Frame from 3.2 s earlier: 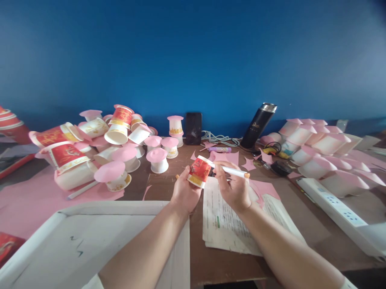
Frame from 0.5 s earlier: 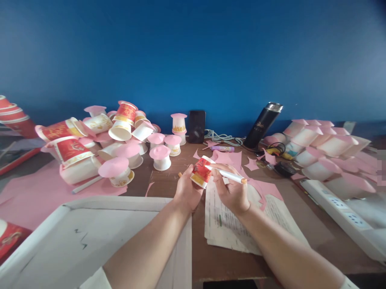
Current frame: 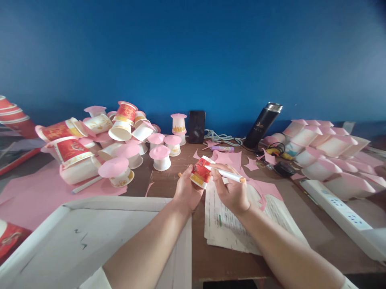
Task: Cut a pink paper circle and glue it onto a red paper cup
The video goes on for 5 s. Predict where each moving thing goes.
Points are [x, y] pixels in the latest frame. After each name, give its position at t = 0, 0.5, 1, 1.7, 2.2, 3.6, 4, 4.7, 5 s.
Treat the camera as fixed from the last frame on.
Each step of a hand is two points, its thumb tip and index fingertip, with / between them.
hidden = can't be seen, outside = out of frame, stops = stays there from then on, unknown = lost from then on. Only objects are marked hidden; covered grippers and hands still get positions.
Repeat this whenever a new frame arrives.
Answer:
white pen with orange end: [226, 173] [228, 174] [228, 174] [231, 173] [229, 173] [230, 172] [230, 172] [239, 174] [229, 165]
left hand: [194, 165]/[197, 165] [193, 165]/[197, 164] [192, 165]/[195, 164] [193, 165]/[196, 164] [193, 165]/[195, 165] [196, 165]/[197, 165] [192, 165]/[194, 165] [190, 164]/[193, 165] [186, 160]/[195, 162]
right hand: [214, 172]/[210, 167] [215, 172]/[210, 167] [215, 172]/[211, 167] [219, 169]/[213, 162] [216, 171]/[212, 166] [217, 169]/[212, 165] [218, 170]/[212, 165] [227, 165]/[224, 157] [222, 160]/[221, 157]

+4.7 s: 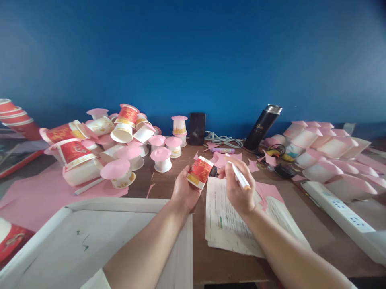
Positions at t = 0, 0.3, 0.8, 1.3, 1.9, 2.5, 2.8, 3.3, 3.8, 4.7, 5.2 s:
red paper cup: [200, 172] [200, 171] [206, 171] [207, 169] [205, 168] stops
white pen with orange end: [239, 176] [229, 166] [224, 170] [225, 170] [237, 180] [235, 175] [234, 175] [235, 175] [233, 174] stops
left hand: [191, 166]/[193, 167] [187, 162]/[196, 163] [196, 163]/[206, 162] [216, 171]/[217, 164] [207, 167]/[209, 164] [211, 170]/[211, 163] [210, 170]/[210, 162] [211, 170]/[210, 164] stops
right hand: [227, 166]/[224, 159] [222, 162]/[221, 158] [213, 167]/[212, 162] [215, 166]/[215, 162] [225, 170]/[221, 161] [223, 169]/[219, 162] [222, 169]/[219, 163] [223, 169]/[219, 163] [221, 168]/[217, 163] [220, 170]/[215, 167] [219, 170]/[214, 168]

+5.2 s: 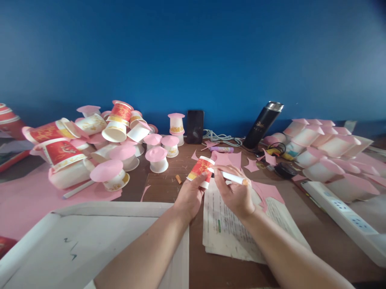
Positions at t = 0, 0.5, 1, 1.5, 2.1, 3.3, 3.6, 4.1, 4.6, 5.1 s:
white pen with orange end: [230, 177] [238, 173] [235, 173] [235, 173] [235, 174] [233, 175] [233, 176] [232, 177] [234, 179] [231, 178]
right hand: [218, 172]/[213, 169] [225, 168]/[220, 164] [222, 169]/[218, 164] [223, 169]/[218, 164] [223, 169]/[218, 165] [222, 170]/[217, 166] [221, 171]/[217, 168] [219, 173]/[215, 169] stops

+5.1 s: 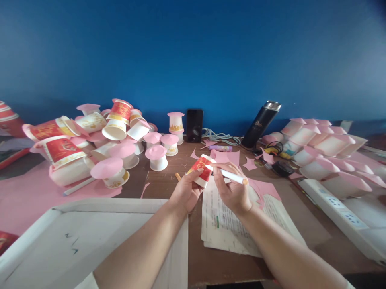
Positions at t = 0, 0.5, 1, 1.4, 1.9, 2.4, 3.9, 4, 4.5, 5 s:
red paper cup: [202, 169] [201, 169] [200, 169] [200, 169] [201, 169] [200, 168] [213, 161] [214, 161] [214, 162] [199, 166]
white pen with orange end: [229, 175] [231, 175] [235, 173] [234, 173] [233, 174] [238, 172] hidden hidden [233, 162] [221, 167]
left hand: [202, 170]/[202, 166] [200, 168]/[198, 166] [200, 168]/[199, 165] [201, 169]/[200, 165] [201, 169]/[200, 166] [201, 168]/[201, 164] [214, 176]/[215, 172] [214, 176]/[215, 172] [214, 175]/[214, 167] [206, 167]/[206, 162]
right hand: [216, 170]/[212, 166] [218, 170]/[213, 167] [222, 167]/[216, 163] [221, 167]/[216, 163] [219, 169]/[214, 167] [227, 163]/[225, 153] [233, 154]/[226, 151] [230, 157]/[227, 151] [225, 161]/[225, 150] [212, 167]/[214, 153]

